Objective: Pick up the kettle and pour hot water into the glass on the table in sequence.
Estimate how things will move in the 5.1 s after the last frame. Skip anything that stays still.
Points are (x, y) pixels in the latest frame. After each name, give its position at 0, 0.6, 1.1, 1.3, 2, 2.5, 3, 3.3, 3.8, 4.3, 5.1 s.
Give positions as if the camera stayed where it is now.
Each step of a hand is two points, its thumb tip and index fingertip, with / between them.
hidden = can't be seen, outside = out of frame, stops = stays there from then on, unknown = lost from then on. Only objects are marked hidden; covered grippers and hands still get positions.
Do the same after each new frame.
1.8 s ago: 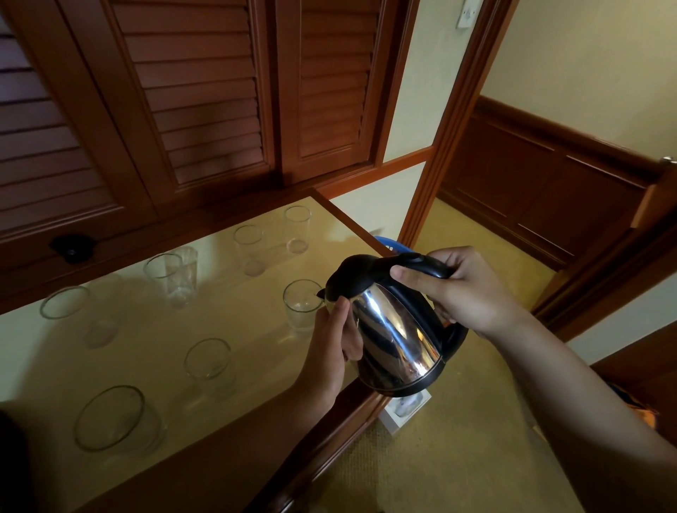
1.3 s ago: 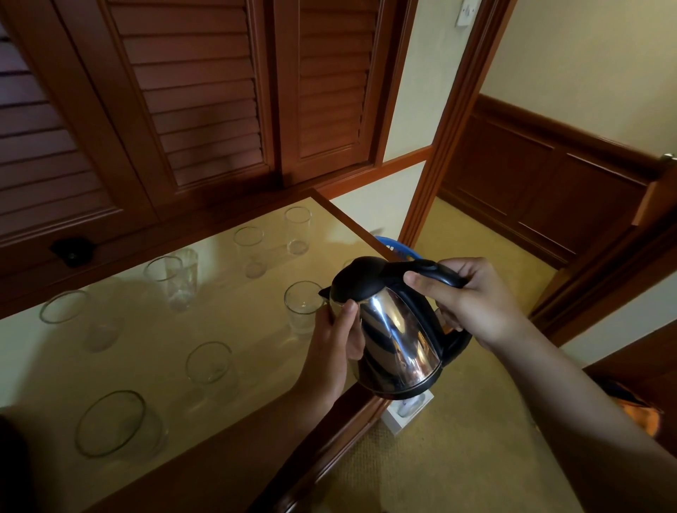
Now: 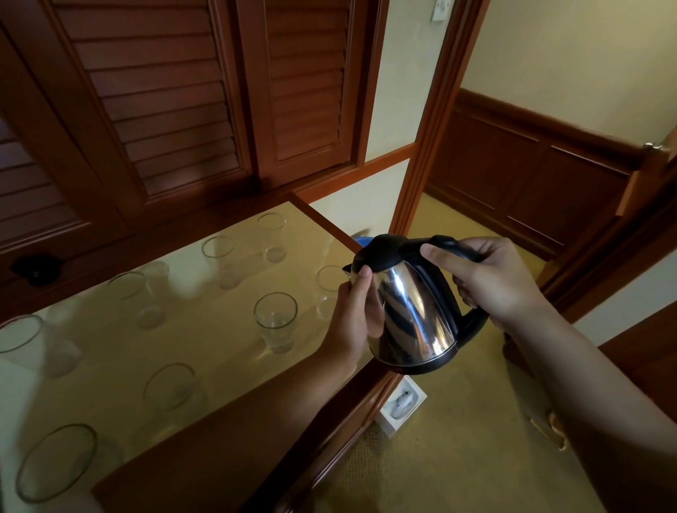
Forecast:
steel kettle with black handle: (410, 304) (413, 299) (416, 297) (416, 296) (415, 297) (415, 298) (415, 302) (413, 299) (416, 256) (397, 208) (344, 197)
left hand: (375, 268)/(383, 267) (371, 268)/(376, 272) (375, 266)/(379, 273) (375, 265)/(380, 270) (373, 267)/(386, 268) (372, 268)/(397, 271) (379, 268)/(391, 273) (381, 268)/(390, 291) (387, 243)/(382, 248) (377, 174)/(362, 203) (299, 183)/(317, 191)
right hand: (429, 246)/(435, 271) (420, 241)/(431, 261) (421, 240)/(432, 260) (423, 240)/(436, 260) (421, 243)/(431, 262) (421, 243)/(434, 264) (423, 247)/(437, 267) (437, 253)/(444, 275) (453, 217)/(457, 235) (408, 168)/(422, 188) (338, 158)/(350, 164)

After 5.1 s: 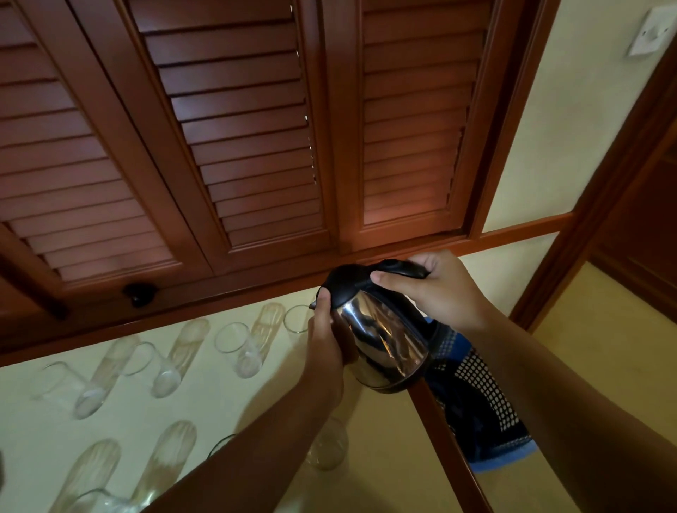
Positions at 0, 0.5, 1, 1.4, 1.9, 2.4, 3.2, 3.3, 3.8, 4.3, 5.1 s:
steel kettle with black handle: (379, 326) (375, 317) (372, 316) (373, 316) (374, 316) (375, 317) (379, 321) (380, 323) (373, 331) (312, 346) (267, 357)
left hand: (327, 291)/(359, 296) (329, 282)/(356, 288) (328, 283)/(353, 287) (327, 287)/(358, 290) (329, 288)/(360, 288) (328, 287)/(358, 289) (332, 288)/(361, 293) (330, 287)/(362, 293) (326, 291)/(359, 299) (265, 304)/(294, 311) (199, 313)/(238, 321)
right hand: (376, 276)/(388, 291) (357, 265)/(371, 276) (352, 261)/(367, 270) (354, 261)/(364, 267) (355, 259)/(370, 267) (353, 261)/(366, 266) (352, 266)/(367, 271) (352, 266)/(371, 276) (366, 270)/(382, 289) (306, 275)/(319, 286) (250, 284)/(276, 288)

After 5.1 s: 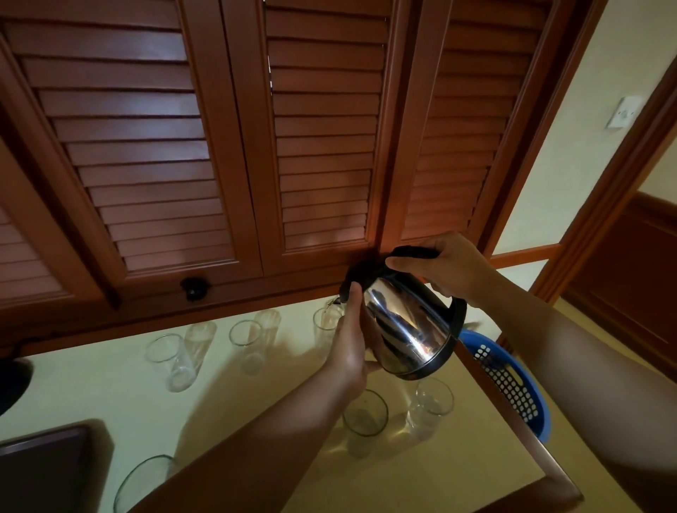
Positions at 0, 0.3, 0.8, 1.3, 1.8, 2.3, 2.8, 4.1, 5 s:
steel kettle with black handle: (403, 318) (402, 319) (406, 320) (409, 321) (410, 320) (411, 319) (410, 325) (299, 336) (300, 336)
left hand: (353, 281)/(372, 292) (356, 283)/(378, 297) (360, 286)/(381, 300) (361, 286)/(383, 300) (362, 287)/(383, 301) (368, 285)/(387, 303) (376, 284)/(384, 299) (253, 301)/(277, 317) (252, 299)/(283, 313)
right hand: (394, 261)/(402, 268) (391, 260)/(399, 266) (396, 259)/(403, 267) (397, 260)/(406, 267) (398, 259)/(407, 267) (396, 256)/(410, 267) (409, 265)/(422, 276) (280, 272)/(300, 290) (273, 270)/(298, 287)

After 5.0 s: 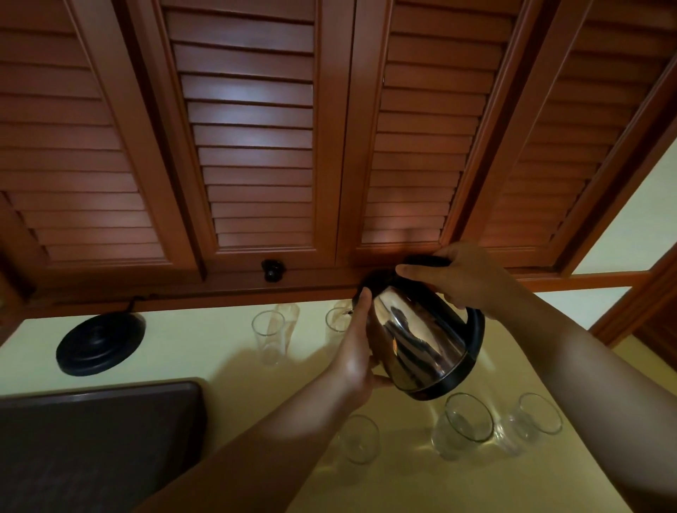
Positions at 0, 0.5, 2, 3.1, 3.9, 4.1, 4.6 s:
steel kettle with black handle: (416, 332) (417, 332) (429, 332) (367, 328) (331, 334) (328, 331) (320, 332)
left hand: (370, 289)/(387, 307) (368, 285)/(384, 304) (380, 285)/(393, 304) (329, 287)/(351, 294) (284, 298)/(313, 308) (285, 293)/(308, 307) (284, 300)/(306, 315)
right hand: (400, 263)/(422, 284) (398, 264)/(413, 281) (412, 267)/(429, 288) (375, 267)/(389, 284) (318, 263)/(338, 282) (310, 261)/(334, 281) (295, 259)/(321, 284)

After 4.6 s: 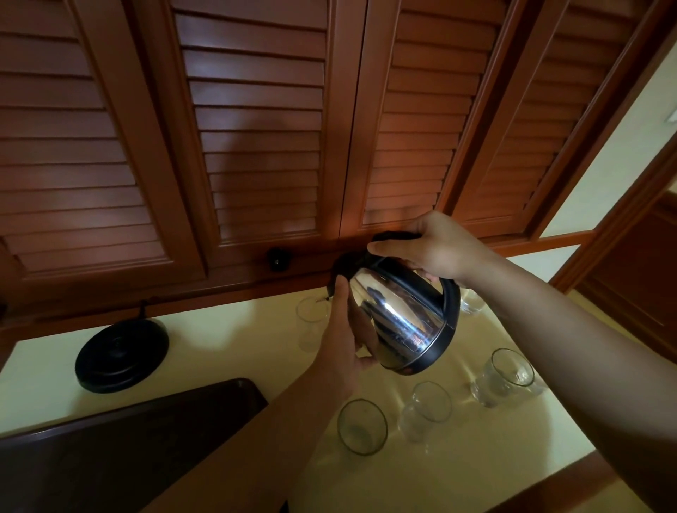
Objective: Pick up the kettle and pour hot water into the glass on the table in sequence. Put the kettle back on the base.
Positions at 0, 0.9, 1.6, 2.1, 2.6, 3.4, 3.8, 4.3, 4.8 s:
steel kettle with black handle: (395, 310) (396, 309) (395, 310) (400, 317) (402, 319) (225, 284) (110, 267) (77, 293) (90, 311)
left hand: (344, 285)/(365, 296) (345, 279)/(363, 289) (346, 280)/(365, 289) (353, 283)/(371, 292) (380, 274)/(363, 284) (217, 323)/(188, 257) (131, 313)/(95, 249) (92, 322)/(51, 272) (103, 343)/(65, 299)
right hand: (368, 243)/(403, 264) (369, 245)/(401, 266) (366, 248)/(398, 266) (379, 249)/(404, 274) (425, 264)/(448, 290) (297, 204)/(288, 248) (199, 181)/(194, 239) (164, 217)/(146, 253) (165, 239)/(158, 273)

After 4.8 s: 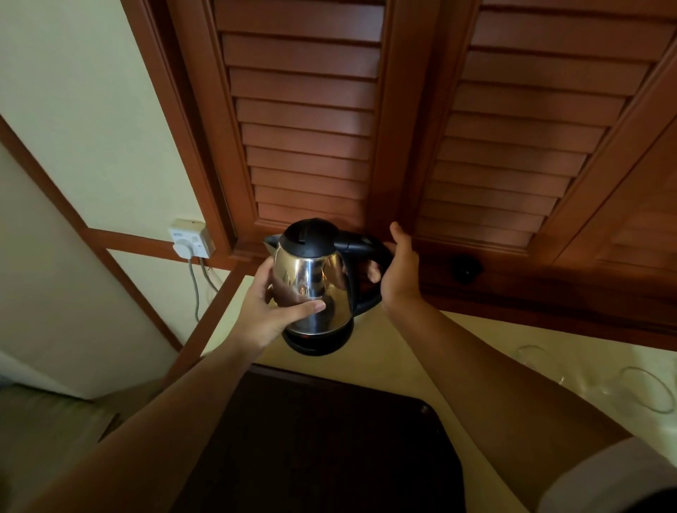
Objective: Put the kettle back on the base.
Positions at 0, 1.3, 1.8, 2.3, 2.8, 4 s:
steel kettle with black handle: (314, 279) (323, 280) (312, 286) (320, 282) (300, 286) (318, 300)
left hand: (317, 313)/(297, 260) (324, 315)/(301, 253) (318, 327)/(289, 265) (335, 322)/(297, 257) (304, 327)/(274, 265) (348, 345)/(313, 328)
right hand: (390, 226)/(378, 261) (391, 250)/(377, 259) (373, 239)/(358, 265) (389, 249)/(376, 262) (346, 234)/(356, 280) (432, 286)/(431, 280)

